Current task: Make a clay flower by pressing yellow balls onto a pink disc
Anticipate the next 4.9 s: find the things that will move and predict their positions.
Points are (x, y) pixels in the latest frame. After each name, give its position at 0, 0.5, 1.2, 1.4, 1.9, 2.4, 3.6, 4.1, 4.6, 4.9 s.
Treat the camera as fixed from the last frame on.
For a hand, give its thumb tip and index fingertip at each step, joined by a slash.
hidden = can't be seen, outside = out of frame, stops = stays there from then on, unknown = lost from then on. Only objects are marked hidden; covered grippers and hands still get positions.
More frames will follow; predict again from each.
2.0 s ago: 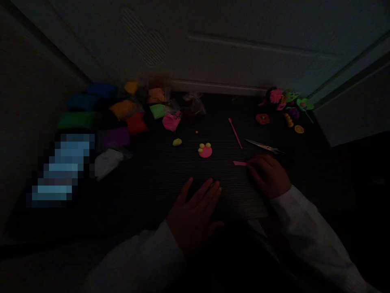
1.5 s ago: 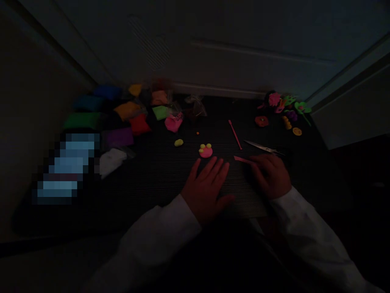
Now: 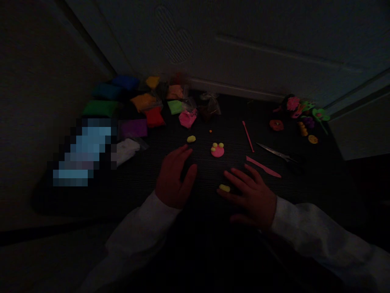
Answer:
pink plastic clay knife: (264, 167) (264, 167) (264, 167) (264, 167) (264, 167) (264, 167) (258, 163) (260, 178) (250, 171) (230, 181)
yellow clay piece: (224, 188) (225, 176) (225, 176) (225, 176) (225, 176) (225, 176) (225, 176) (220, 176) stops
left hand: (194, 168)/(192, 151) (193, 169)/(191, 151) (183, 168)/(182, 148) (183, 168)/(181, 148) (183, 168)/(180, 147) (183, 168)/(181, 147) (215, 182)/(218, 166) (219, 181)/(216, 174) stops
right hand: (232, 214)/(220, 187) (233, 189)/(230, 157) (205, 224)/(189, 188) (204, 220)/(190, 183) (205, 225)/(186, 195) (203, 215)/(189, 184) (258, 169)/(257, 162) (259, 187)/(254, 182) (252, 184)/(248, 169) (235, 190)/(231, 186)

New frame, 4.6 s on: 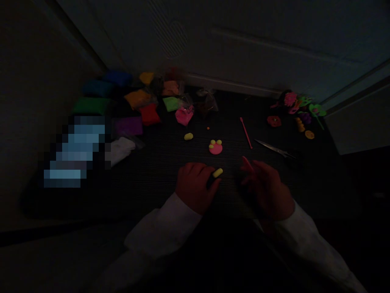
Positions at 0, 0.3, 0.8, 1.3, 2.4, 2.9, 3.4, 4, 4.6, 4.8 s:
pink plastic clay knife: (250, 168) (230, 178) (228, 179) (227, 179) (225, 178) (224, 177) (224, 177) (241, 168) (229, 160) (229, 160)
yellow clay piece: (218, 173) (217, 173) (217, 173) (217, 173) (218, 173) (217, 173) (215, 174) (202, 169) (214, 179) (220, 186)
small yellow clay offcut: hidden hidden hidden hidden hidden hidden (220, 168) (235, 160) stops
left hand: (219, 179)/(215, 171) (218, 178)/(215, 172) (218, 178)/(215, 172) (218, 178)/(215, 172) (211, 178)/(217, 167) (211, 176)/(209, 164) (216, 179)/(214, 171) (204, 175)/(204, 165) (214, 186)/(214, 164) (219, 191)/(218, 172)
right hand: (252, 180)/(248, 165) (235, 187)/(231, 183) (231, 188)/(231, 185) (231, 187)/(231, 185) (229, 188)/(230, 188) (228, 186)/(230, 188) (228, 184)/(231, 186) (244, 177)/(241, 164) (234, 190)/(226, 172) (224, 192)/(216, 178)

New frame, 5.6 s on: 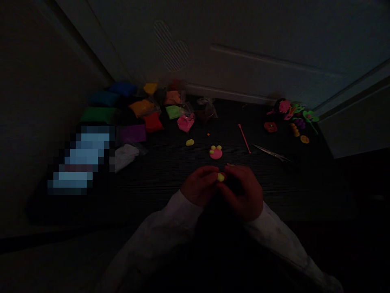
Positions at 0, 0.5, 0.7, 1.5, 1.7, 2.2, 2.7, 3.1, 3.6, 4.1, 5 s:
yellow clay piece: (221, 177) (221, 179) (225, 177) (219, 179) (222, 180) (223, 180) (211, 175) (210, 174) (212, 172) (212, 172) (223, 181)
left hand: (219, 176)/(216, 170) (217, 175)/(217, 170) (221, 178)/(221, 171) (218, 175)/(217, 162) (219, 175)/(222, 165) (221, 176)/(224, 167) (209, 168)/(212, 174) (209, 163)/(217, 169) (213, 167)/(219, 167) (212, 167)/(220, 165) (223, 177)/(223, 167)
right hand: (220, 186)/(224, 170) (221, 186)/(222, 175) (224, 184)/(226, 174) (219, 188)/(219, 173) (221, 187)/(222, 175) (222, 185)/(223, 178) (226, 187)/(224, 171) (231, 185)/(228, 171) (232, 184)/(228, 170) (231, 184)/(228, 170) (222, 185)/(221, 176)

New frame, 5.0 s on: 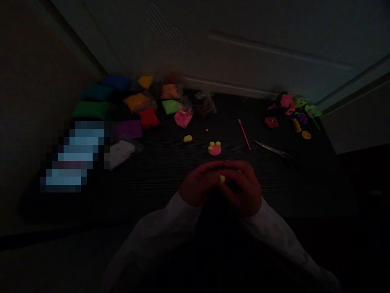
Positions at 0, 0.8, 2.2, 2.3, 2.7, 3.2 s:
yellow clay piece: (222, 178) (219, 180) (227, 171) (221, 174) (203, 178) (198, 183)
left hand: (222, 174)/(222, 163) (221, 169)/(221, 175) (207, 161)/(215, 163) (198, 155)/(215, 155) (181, 150)/(212, 142) (179, 153)/(211, 143)
right hand: (221, 182)/(220, 173) (218, 186)/(222, 176) (228, 178)/(231, 160) (221, 182)/(221, 170) (204, 205)/(198, 179) (203, 202)/(195, 179)

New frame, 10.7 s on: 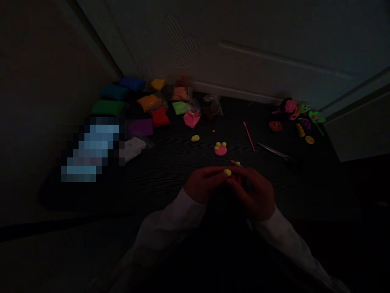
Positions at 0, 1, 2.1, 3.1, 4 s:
yellow clay piece: (227, 173) (234, 167) (221, 151) (219, 165) (216, 163)
left hand: (229, 173)/(232, 167) (222, 164)/(227, 164) (198, 157)/(206, 159) (217, 163)/(212, 158) (215, 161)/(213, 154)
right hand: (230, 182)/(228, 170) (236, 173)/(233, 162) (222, 156)/(222, 150) (221, 171)/(218, 162) (218, 169)/(216, 161)

